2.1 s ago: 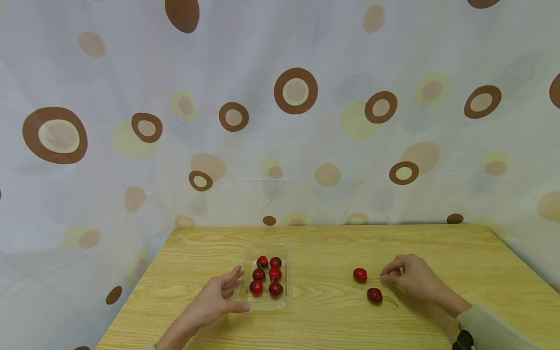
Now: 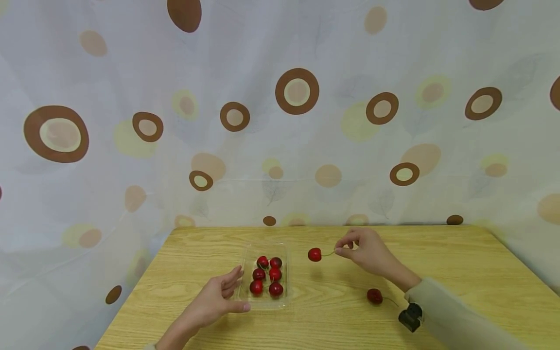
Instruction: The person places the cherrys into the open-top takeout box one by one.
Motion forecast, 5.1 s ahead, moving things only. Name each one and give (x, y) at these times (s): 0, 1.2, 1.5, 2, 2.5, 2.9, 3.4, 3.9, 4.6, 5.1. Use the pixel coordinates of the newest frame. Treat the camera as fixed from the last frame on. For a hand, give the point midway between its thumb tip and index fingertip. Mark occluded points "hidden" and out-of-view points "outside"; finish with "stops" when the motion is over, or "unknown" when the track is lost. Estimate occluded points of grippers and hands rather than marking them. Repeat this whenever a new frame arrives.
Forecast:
bright red cherry: (315, 255) (269, 266) (260, 275) (254, 285) (253, 290) (251, 294) (260, 297) stops
right hand: (340, 248) (295, 257) (286, 263) (280, 270) (278, 275) (276, 278) (300, 261) (370, 262) (396, 298) (395, 302)

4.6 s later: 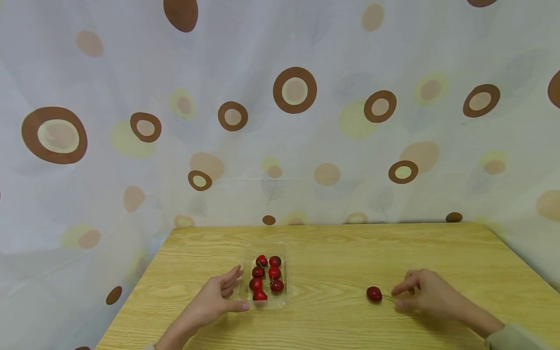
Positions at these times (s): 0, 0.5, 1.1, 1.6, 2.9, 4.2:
dark red cherry: (374, 294) (374, 294) (376, 299) (374, 296) (327, 268) (269, 268)
right hand: (395, 296) (394, 300) (395, 296) (394, 285) (349, 258) (290, 255)

